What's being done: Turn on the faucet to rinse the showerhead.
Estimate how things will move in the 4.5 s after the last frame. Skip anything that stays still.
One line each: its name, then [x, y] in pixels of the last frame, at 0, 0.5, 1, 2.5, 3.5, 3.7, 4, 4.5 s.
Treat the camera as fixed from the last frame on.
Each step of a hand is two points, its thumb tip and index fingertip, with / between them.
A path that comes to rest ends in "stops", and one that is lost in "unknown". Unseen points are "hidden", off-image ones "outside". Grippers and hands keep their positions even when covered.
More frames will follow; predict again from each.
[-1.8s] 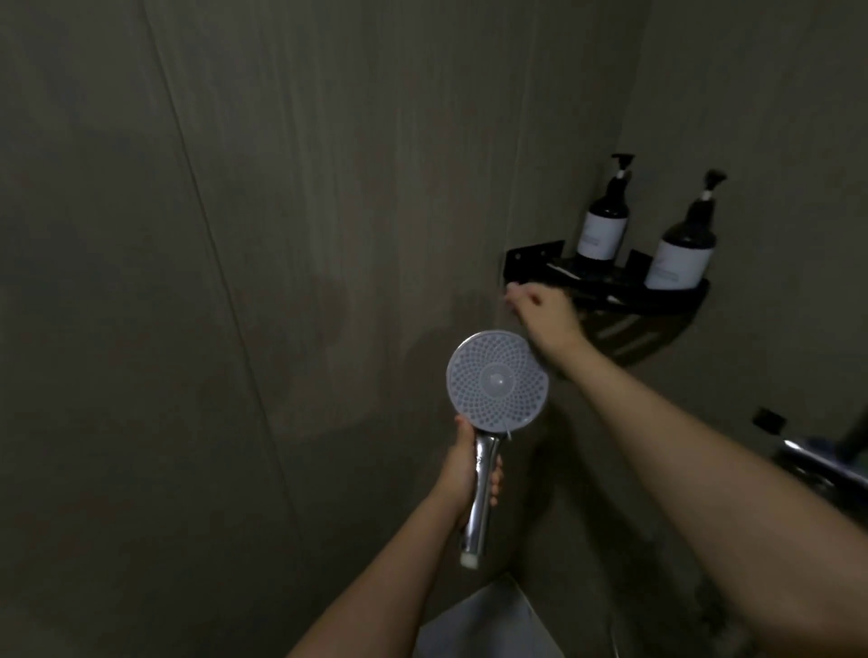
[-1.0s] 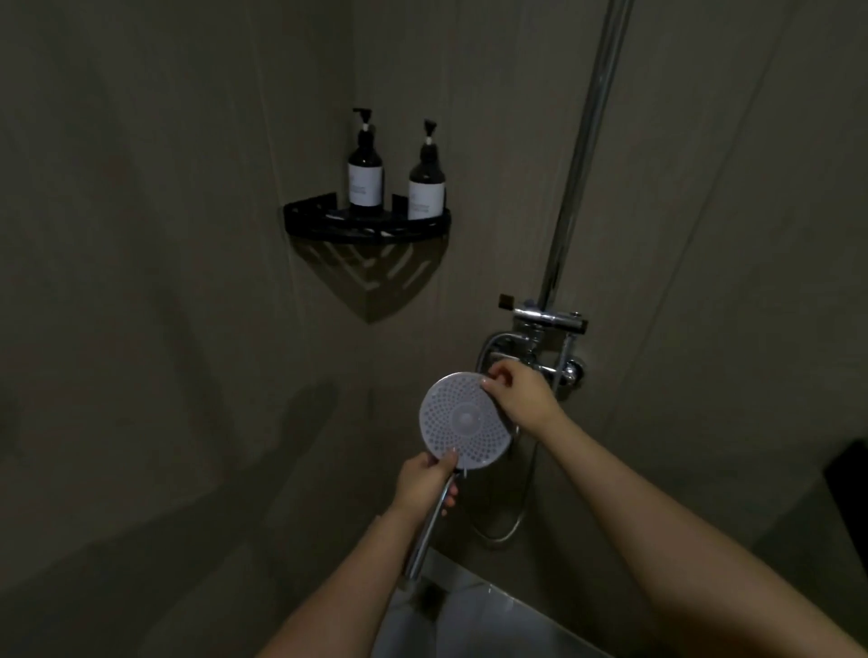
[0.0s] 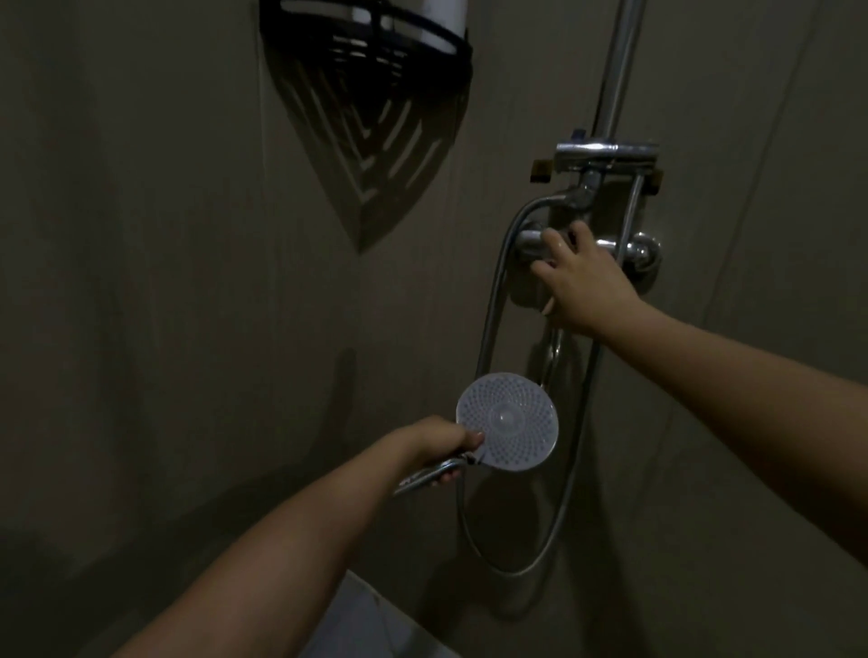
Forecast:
round chrome handheld showerhead: [498, 427] [527, 451] [526, 428] [526, 427] [528, 437] [526, 431] [516, 430] [527, 438]
left hand: [480, 434]/[468, 460] [510, 452]/[499, 473] [509, 432]/[491, 442] [511, 434]/[497, 451] [511, 442]/[495, 456] [512, 435]/[496, 457] [508, 430]/[486, 464] [511, 432]/[486, 464]
right hand: [550, 322]/[537, 265] [536, 319]/[539, 260] [538, 318]/[536, 259] [543, 311]/[535, 253] [525, 318]/[530, 244] [555, 371]/[581, 346] [522, 427]/[551, 395] [556, 303]/[541, 258]

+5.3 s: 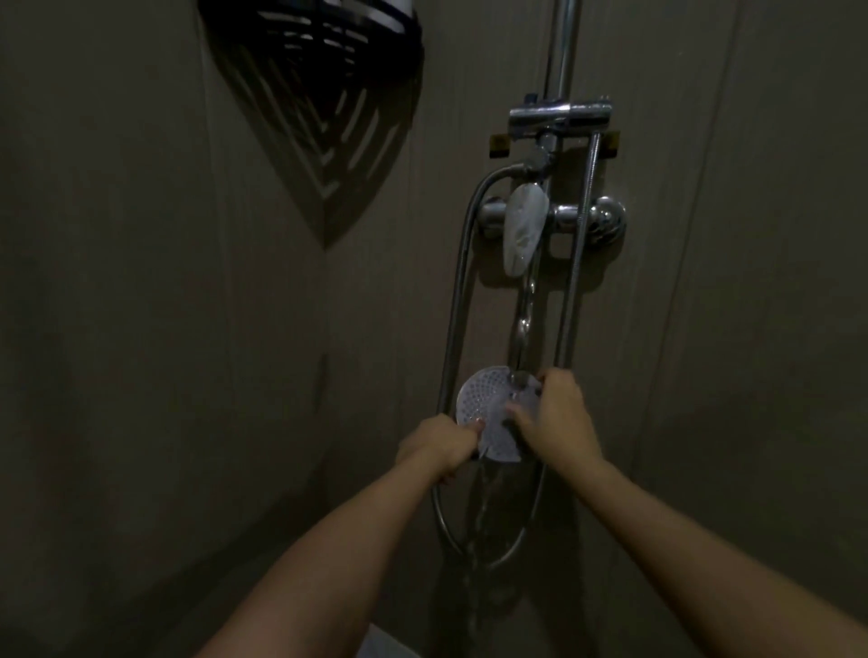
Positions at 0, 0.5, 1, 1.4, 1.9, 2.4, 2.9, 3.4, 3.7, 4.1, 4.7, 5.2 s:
round chrome handheld showerhead: [494, 418] [499, 435] [500, 395] [481, 426] [468, 392] [469, 425] [460, 402] [410, 417] [433, 400] [477, 448] [496, 445] [476, 416]
left hand: [483, 417]/[461, 452] [480, 424]/[465, 462] [498, 430]/[494, 434] [450, 405]/[425, 402] [522, 421]/[507, 373] [459, 415]/[412, 427] [485, 437]/[495, 435] [464, 430]/[468, 422] [443, 439]/[447, 438] [440, 473]/[437, 486] [460, 460]/[454, 455] [482, 453]/[489, 461]
right hand: [504, 402]/[527, 373] [507, 394]/[523, 390] [479, 487]/[471, 493] [509, 510]/[526, 519] [512, 496]/[521, 498] [496, 484]/[518, 500] [480, 501]/[488, 514] [525, 465]/[515, 453] [502, 471]/[501, 470] [509, 451]/[498, 453] [528, 457]/[527, 441] [478, 479]/[474, 485]

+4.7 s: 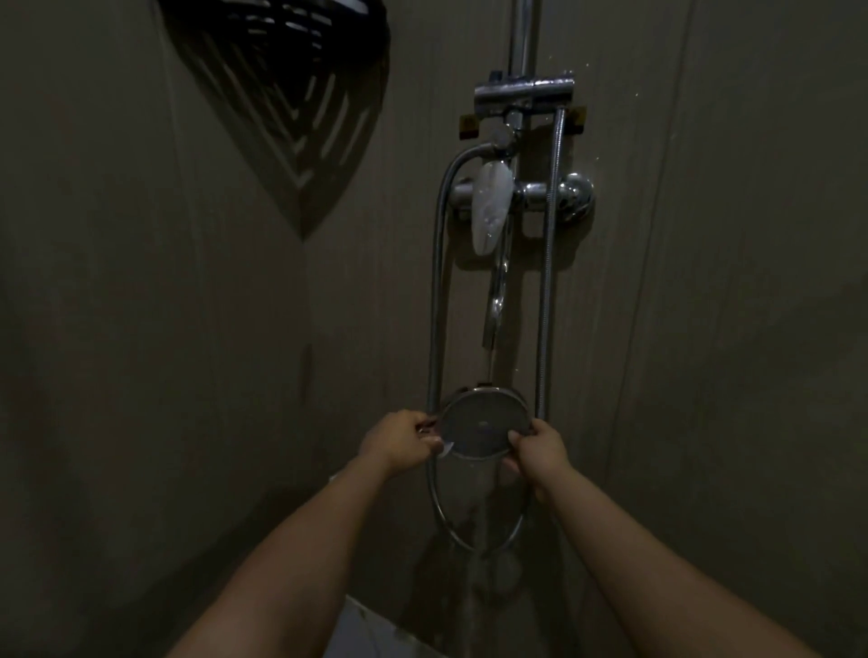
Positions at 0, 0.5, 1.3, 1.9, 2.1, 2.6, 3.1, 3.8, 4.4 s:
round chrome handheld showerhead: [476, 425] [454, 397] [409, 380] [374, 385] [377, 382] [442, 368] [396, 364] [383, 374] [385, 367]
left hand: [440, 440]/[435, 437] [461, 433]/[469, 440] [443, 400]/[450, 403] [420, 406]/[420, 402] [422, 412]/[424, 407] [428, 426]/[432, 422] [362, 415]/[369, 426] [349, 443]/[352, 443] [348, 447]/[363, 453]
right hand: [507, 435]/[507, 420] [457, 458]/[453, 463] [509, 290]/[506, 304] [445, 325]/[455, 353] [430, 491]/[448, 455] [459, 452]/[474, 448] [456, 424]/[462, 416] [443, 435]/[451, 420] [455, 412]/[460, 404]

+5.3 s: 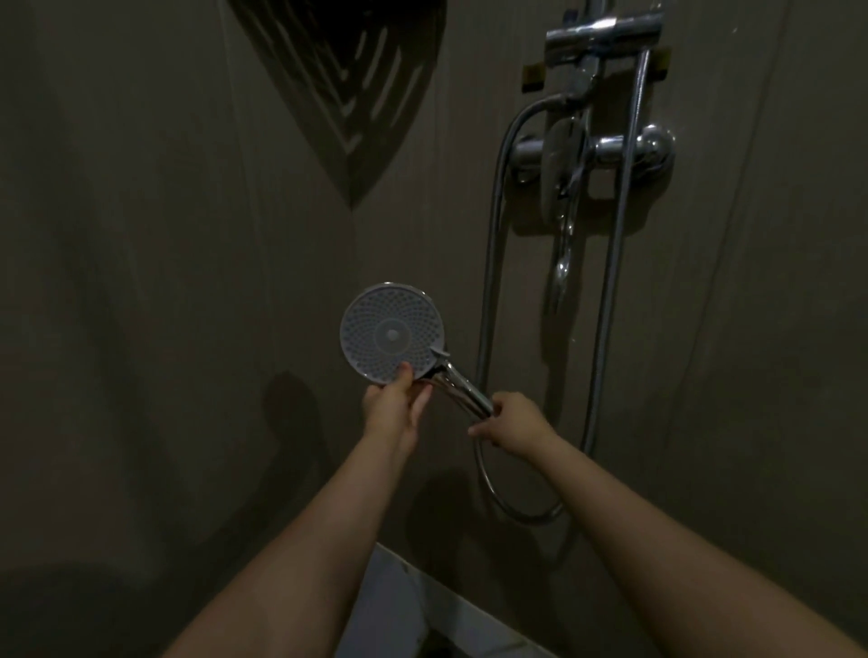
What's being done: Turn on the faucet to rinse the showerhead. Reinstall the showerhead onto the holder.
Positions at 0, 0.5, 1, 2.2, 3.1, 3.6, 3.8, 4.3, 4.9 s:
round chrome handheld showerhead: [403, 341] [382, 206] outside outside outside outside outside outside outside
flexible metal shower hose: [532, 520] [532, 520] [532, 520] [532, 520] [589, 392] [582, 356] [596, 308] [543, 350] [537, 326]
left hand: [411, 369]/[405, 366] [391, 241]/[385, 230] outside outside outside outside outside outside outside
right hand: [466, 432]/[486, 421] [463, 317]/[478, 300] outside [609, 139]/[610, 151] [618, 45]/[623, 81] [640, 11]/[636, 31] outside outside outside

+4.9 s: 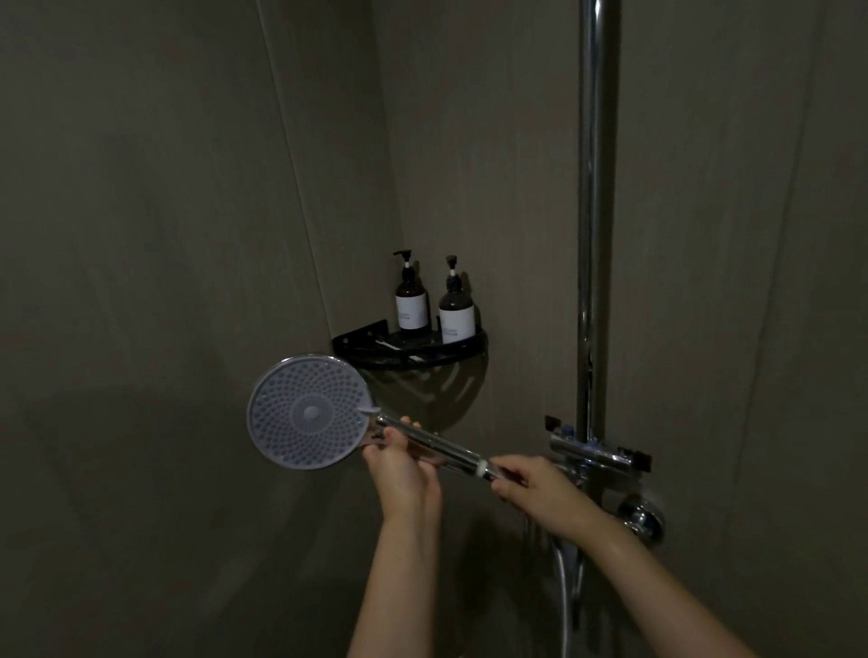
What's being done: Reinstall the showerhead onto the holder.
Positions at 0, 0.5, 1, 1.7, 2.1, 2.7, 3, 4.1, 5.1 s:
round chrome handheld showerhead: [327, 417] [332, 413] [334, 414] [336, 418] [333, 417] [337, 417] [335, 422] [334, 428] [346, 423]
flexible metal shower hose: [566, 604] [573, 600] [549, 597] [564, 603] [547, 600] [556, 594] [555, 597] [550, 606] [556, 616]
left hand: [396, 430]/[390, 417] [401, 430]/[390, 414] [405, 434]/[398, 422] [404, 434]/[392, 421] [399, 433]/[390, 422] [403, 436]/[399, 426] [405, 437]/[398, 426] [402, 445]/[393, 430] [412, 440]/[402, 426]
right hand: [486, 480]/[473, 474] [483, 495]/[490, 473] [476, 488]/[483, 480] [493, 469]/[489, 482] [486, 500]/[488, 473] [497, 468]/[490, 485] [484, 507]/[490, 471] [484, 510]/[485, 482] [480, 504]/[480, 487]

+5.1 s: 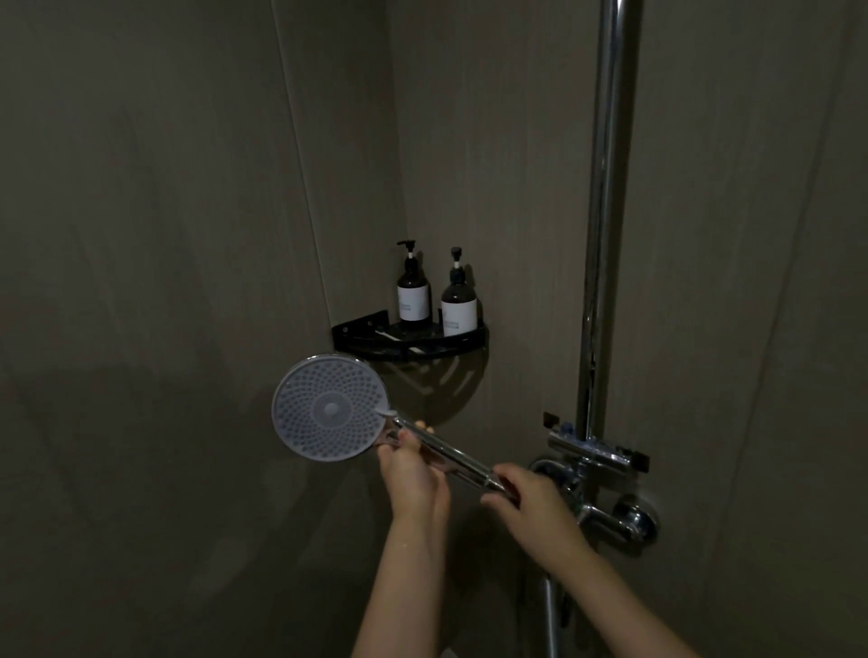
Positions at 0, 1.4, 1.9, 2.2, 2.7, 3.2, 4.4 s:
round chrome handheld showerhead: [345, 412] [377, 387] [381, 393] [378, 411] [415, 402] [408, 433] [414, 431]
flexible metal shower hose: [552, 615] [532, 625] [533, 648] [535, 656] outside [522, 644] [530, 655]
left hand: [410, 432]/[401, 418] [439, 414]/[433, 440] [447, 425]/[437, 450] [443, 433]/[441, 452] [466, 445]/[456, 468] [459, 465]/[446, 488] [465, 460]/[454, 481]
right hand: [477, 499]/[478, 482] [452, 541]/[469, 532] [453, 545]/[462, 532] [478, 506]/[481, 514] [451, 565]/[467, 557] [569, 470]/[574, 497] [565, 477]/[556, 491]

